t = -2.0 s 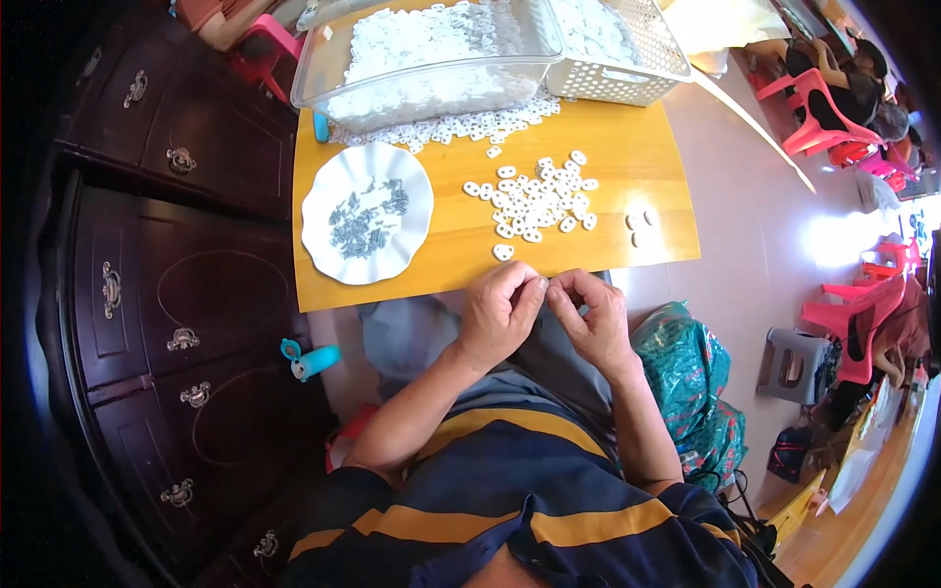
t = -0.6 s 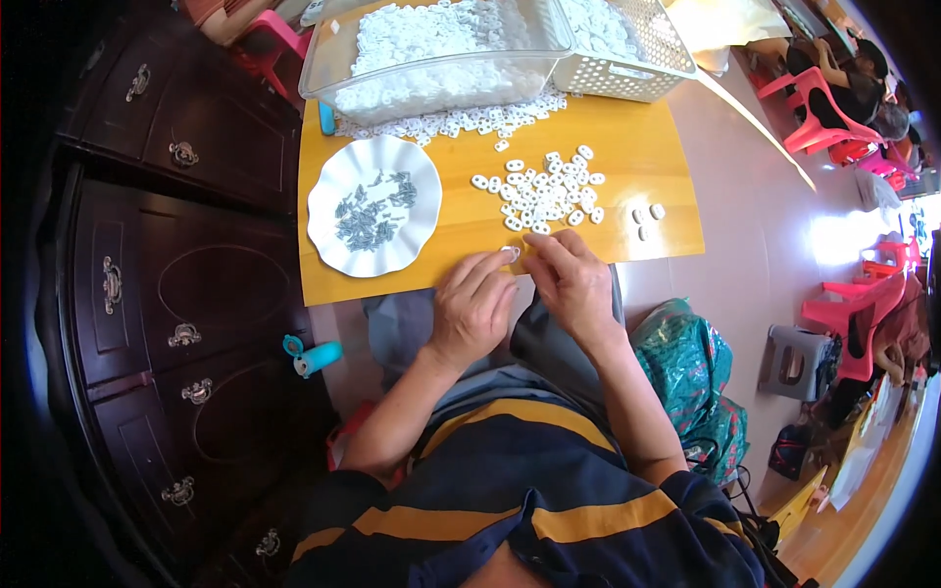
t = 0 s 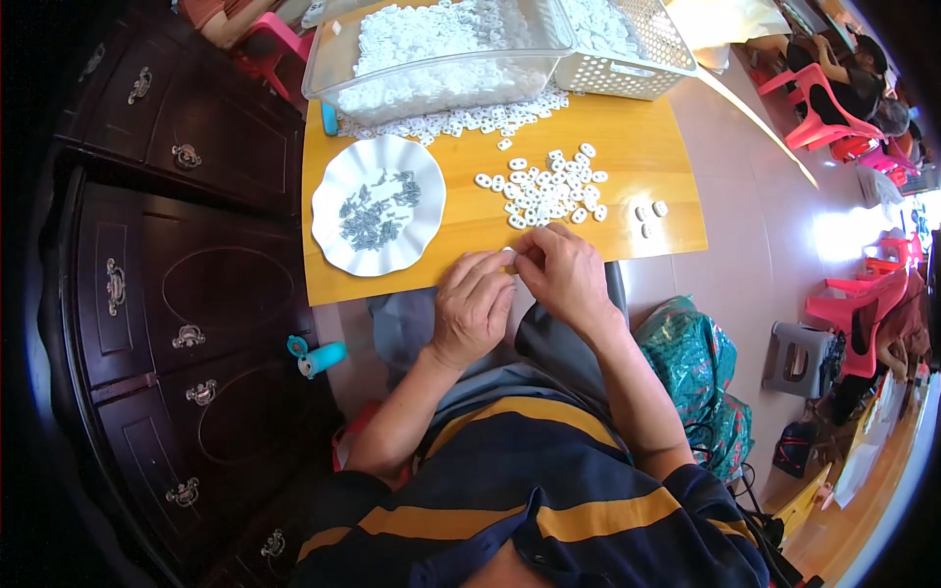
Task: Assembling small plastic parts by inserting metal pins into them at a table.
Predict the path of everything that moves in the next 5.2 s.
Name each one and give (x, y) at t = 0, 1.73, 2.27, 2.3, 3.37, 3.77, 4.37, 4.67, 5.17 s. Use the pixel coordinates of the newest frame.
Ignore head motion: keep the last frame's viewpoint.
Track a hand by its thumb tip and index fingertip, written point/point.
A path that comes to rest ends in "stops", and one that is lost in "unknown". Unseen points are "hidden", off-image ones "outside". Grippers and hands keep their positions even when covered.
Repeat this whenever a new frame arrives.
small white plastic insert: hidden (549, 285) (543, 282) (543, 281) (558, 270) (555, 270) (549, 274) (551, 275) (558, 267)
left hand: (508, 286)/(506, 280) (542, 280)/(540, 276) (537, 275)/(534, 272) (537, 275)/(534, 272) (547, 272)/(547, 265) (541, 271)/(538, 251) (540, 274)/(541, 255) stops
right hand: (524, 255)/(528, 251) (552, 283)/(554, 279) (540, 289)/(548, 280) (542, 288)/(549, 279) (564, 276)/(557, 265) (560, 274)/(554, 265) (556, 277)/(554, 270) (554, 279)/(552, 273) (561, 272)/(558, 265)

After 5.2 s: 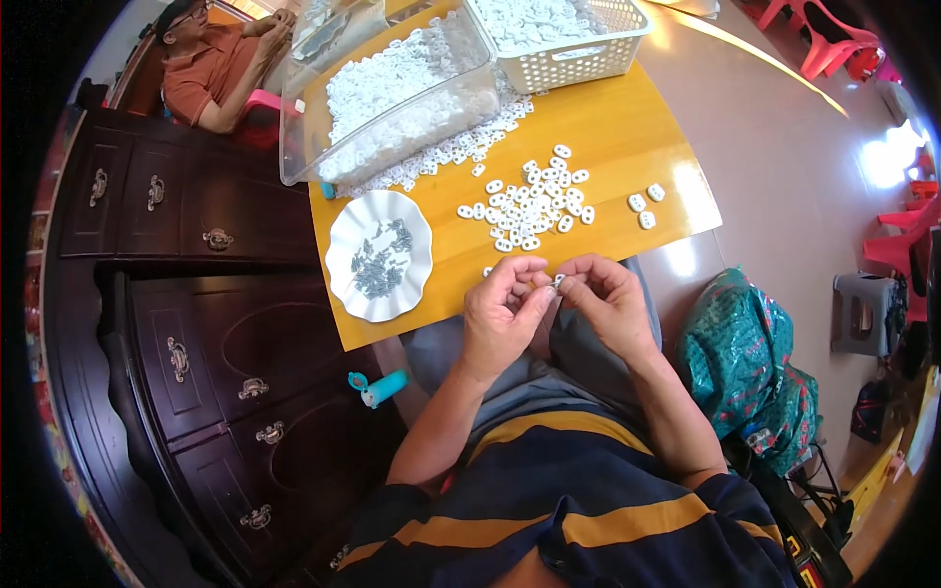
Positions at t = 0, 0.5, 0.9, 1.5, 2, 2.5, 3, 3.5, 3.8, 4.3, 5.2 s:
small white plastic insert: (559, 279) (576, 264) (576, 263) (574, 263) (577, 260) (586, 257) (592, 251) (574, 255) (571, 267) (565, 271) hidden
white oval two-hole plastic shell: (531, 244) (532, 242) (537, 255) (539, 263) (565, 286) (603, 325) (605, 316) (548, 260) (553, 268) (559, 269) (565, 274)
left hand: (544, 289)/(540, 267) (529, 264)/(530, 243) (537, 264)/(535, 245) (540, 270)/(536, 247) (564, 295)/(569, 273) (604, 324)/(603, 315) (607, 318)/(609, 300) (541, 268)/(543, 252) (545, 272)/(545, 255) (548, 272)/(552, 257) (568, 283)/(568, 255)
right hand: (562, 284)/(559, 276) (579, 266)/(573, 257) (580, 266)/(574, 256) (577, 266)/(571, 257) (581, 263)/(576, 255) (593, 259)/(587, 250) (598, 255)/(594, 246) (581, 259)/(575, 250) (577, 268)/(572, 259) (570, 272)/(564, 265) (581, 263)/(564, 269)

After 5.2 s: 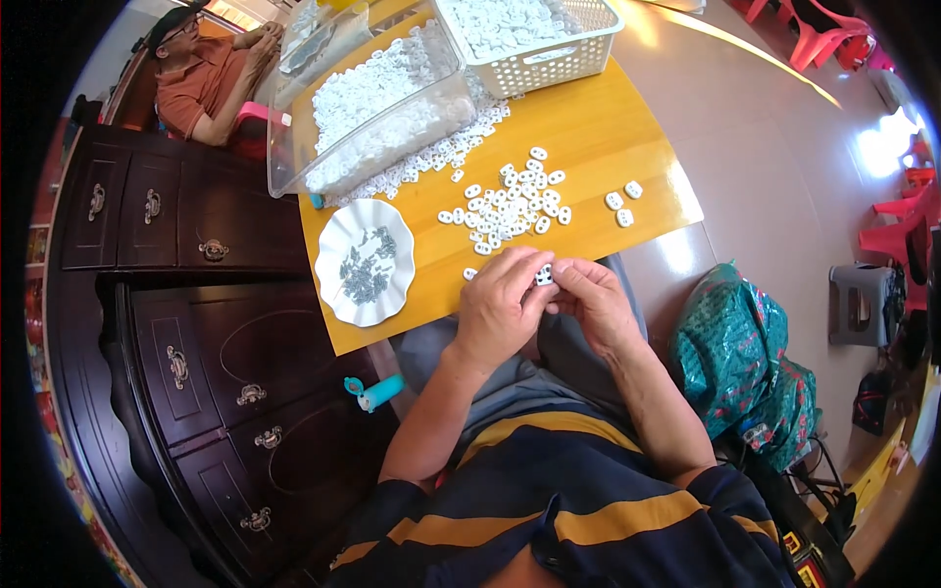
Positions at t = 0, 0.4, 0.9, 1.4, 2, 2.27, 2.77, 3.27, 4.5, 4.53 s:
white oval two-hole plastic shell: (544, 275) (545, 276) (546, 277) (578, 255) (599, 217) stops
small white plastic insert: hidden hidden hidden hidden hidden hidden (516, 228) (519, 235) (532, 286) (534, 286)
left hand: (548, 283)/(547, 256) (550, 282)/(550, 258) (560, 284)/(554, 253) (553, 270)/(538, 233) (539, 286)/(537, 273) (532, 293)/(533, 289) (516, 301)/(511, 299) (506, 291)/(500, 288) (523, 293)/(521, 289) (525, 293)/(523, 289)
right hand: (561, 263)/(544, 270) (561, 266)/(546, 272) (561, 265)/(548, 273) (585, 251)/(581, 258) (605, 217)/(616, 214) (584, 219)/(592, 208) (524, 235)/(523, 225) (528, 238)/(532, 232) (541, 287)/(537, 283) (542, 286)/(538, 283)

